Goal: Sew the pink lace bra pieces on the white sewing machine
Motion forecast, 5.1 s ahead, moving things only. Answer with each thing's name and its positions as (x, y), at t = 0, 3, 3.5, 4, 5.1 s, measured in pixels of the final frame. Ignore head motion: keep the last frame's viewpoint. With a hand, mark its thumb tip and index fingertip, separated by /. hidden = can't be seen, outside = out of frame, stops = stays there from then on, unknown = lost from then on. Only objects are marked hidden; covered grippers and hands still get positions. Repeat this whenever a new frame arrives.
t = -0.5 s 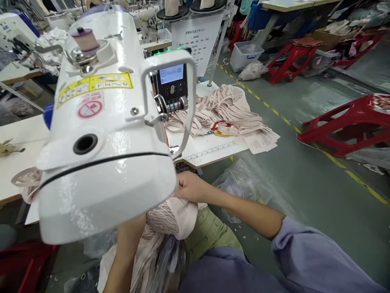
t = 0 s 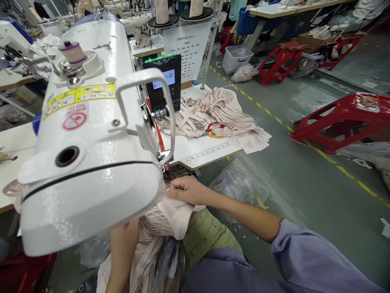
pink lace bra: (171, 216) (203, 191) hidden hidden hidden
pink lace bra: hidden (208, 241) (172, 222) (169, 222) (186, 218)
right hand: (166, 196)/(179, 196) (185, 243)/(187, 231) (161, 199)/(175, 199) (162, 196)/(170, 193) (214, 246)/(216, 256)

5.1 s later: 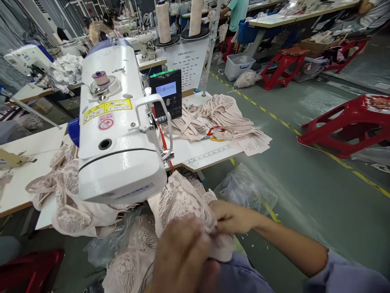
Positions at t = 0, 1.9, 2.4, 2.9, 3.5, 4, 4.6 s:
pink lace bra: (186, 210) (174, 198) (178, 197) (188, 213) (172, 214) (172, 210) (174, 207)
left hand: (202, 253)/(199, 231) (135, 200)/(132, 208) (144, 193)/(140, 203) (162, 229)/(155, 214) (151, 199)/(150, 211) (145, 197)/(144, 206) (184, 227)/(165, 211)
right hand: (211, 234)/(214, 246) (175, 184)/(169, 176) (190, 182)/(184, 182) (198, 196)/(198, 199) (165, 196)/(182, 196) (162, 192)/(176, 194) (179, 192)/(189, 196)

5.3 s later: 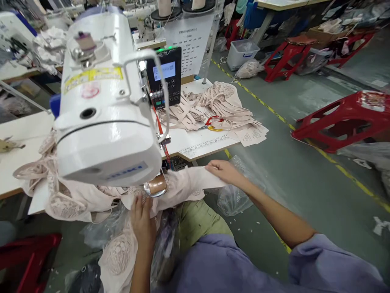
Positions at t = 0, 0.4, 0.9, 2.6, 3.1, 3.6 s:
pink lace bra: (179, 186) (172, 192) (183, 186) stops
pink lace bra: (120, 252) (131, 239) (134, 273) (158, 176) (157, 184) (181, 187)
left hand: (149, 214)/(152, 198) (122, 239)/(115, 249) (147, 263)/(148, 282) (140, 191)/(141, 194) (138, 188)/(132, 206) (141, 186)/(139, 194)
right hand: (206, 167)/(210, 174) (179, 197)/(175, 178) (158, 283)/(157, 264) (157, 179)/(166, 182) (182, 212)/(172, 204) (198, 194)/(195, 199)

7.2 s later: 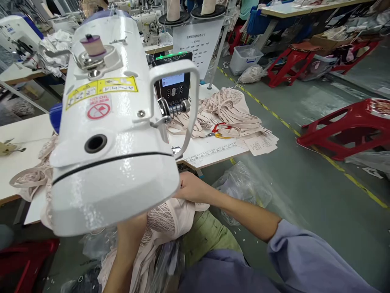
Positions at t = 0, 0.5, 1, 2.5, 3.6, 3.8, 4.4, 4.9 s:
pink lace bra: (171, 217) (171, 216) (171, 209) (189, 191) stops
pink lace bra: hidden hidden (129, 255) (127, 264) (189, 248) (178, 222) (176, 217) (176, 215)
left hand: (147, 197)/(146, 211) (139, 202)/(140, 203) (176, 227)/(163, 213) (125, 283)/outside (177, 221)/(170, 237) (154, 202)/(148, 220) (146, 200)/(141, 216) (145, 201)/(141, 219)

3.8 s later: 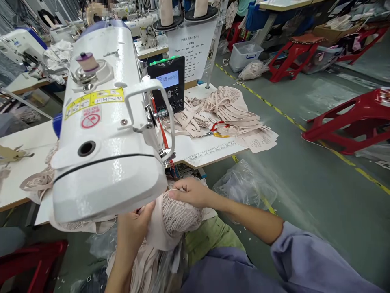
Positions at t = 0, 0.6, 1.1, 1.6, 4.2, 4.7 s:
pink lace bra: (175, 220) (174, 215) (175, 213) (186, 217) (174, 203) (188, 258)
left hand: (153, 201)/(148, 218) (146, 200)/(142, 215) (145, 201)/(141, 217) (153, 222)/(150, 212) (141, 197)/(139, 206) (203, 247)/(195, 224)
right hand: (168, 197)/(184, 198) (167, 190)/(174, 190) (194, 209)/(194, 213) (211, 211)/(207, 221) (195, 179)/(191, 178) (194, 247)/(186, 251)

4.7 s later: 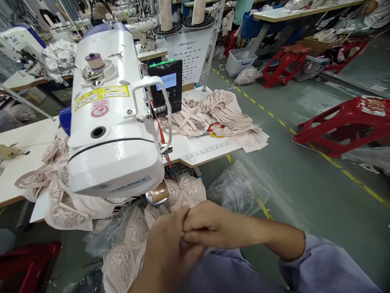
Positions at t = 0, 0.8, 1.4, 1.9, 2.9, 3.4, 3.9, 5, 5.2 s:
pink lace bra: (183, 243) (181, 242) (181, 230) (169, 208) (167, 206) (171, 207) (182, 196) stops
pink lace bra: (127, 251) (127, 251) (127, 251) (127, 251) (127, 251) (127, 251) (127, 251) (200, 258) (210, 248)
left hand: (197, 235)/(190, 214) (169, 214)/(172, 210) (165, 210)/(158, 223) unknown
right hand: (188, 233)/(182, 238) (173, 221)/(183, 233) (170, 215)/(170, 212) (163, 186)/(175, 186) (178, 188)/(186, 192) (191, 189)/(200, 195) (190, 191)/(190, 178) outside/(234, 278) (206, 243)/(187, 208)

